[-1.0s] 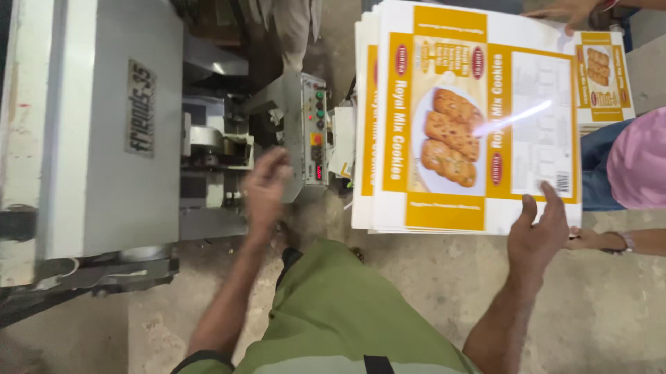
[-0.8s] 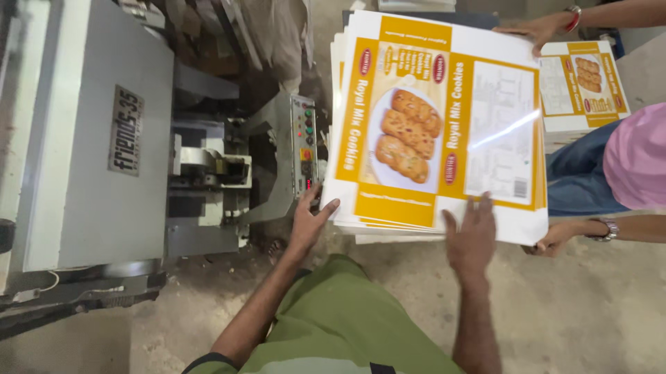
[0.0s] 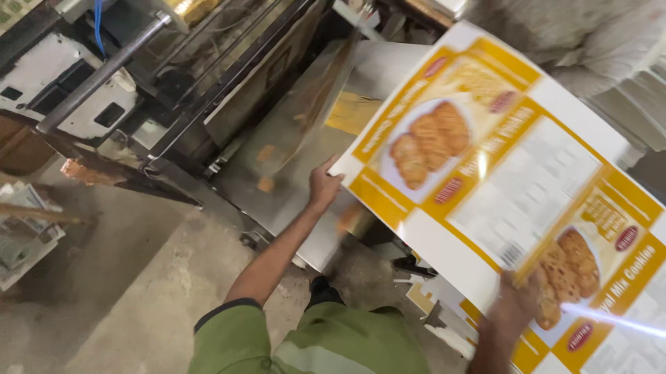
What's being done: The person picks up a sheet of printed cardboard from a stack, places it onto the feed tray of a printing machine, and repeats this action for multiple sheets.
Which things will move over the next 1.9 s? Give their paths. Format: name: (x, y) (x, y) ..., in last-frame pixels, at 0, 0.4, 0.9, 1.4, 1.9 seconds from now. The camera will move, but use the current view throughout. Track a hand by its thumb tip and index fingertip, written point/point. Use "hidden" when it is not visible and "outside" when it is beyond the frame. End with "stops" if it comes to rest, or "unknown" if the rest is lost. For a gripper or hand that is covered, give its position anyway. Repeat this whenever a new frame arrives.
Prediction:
printed cookie box cardboard sheet: (485, 166) (396, 159) hidden hidden hidden
printed cookie box cardboard sheet: (612, 291) (612, 291) (612, 291) outside (630, 312)
left hand: (345, 177)/(344, 157) (299, 178)/(298, 168) (295, 148)/(296, 137) (516, 307)/(511, 279) (514, 309)/(499, 266)
right hand: (495, 280)/(522, 267) (421, 227)/(436, 223) (481, 286)/(501, 267) outside outside

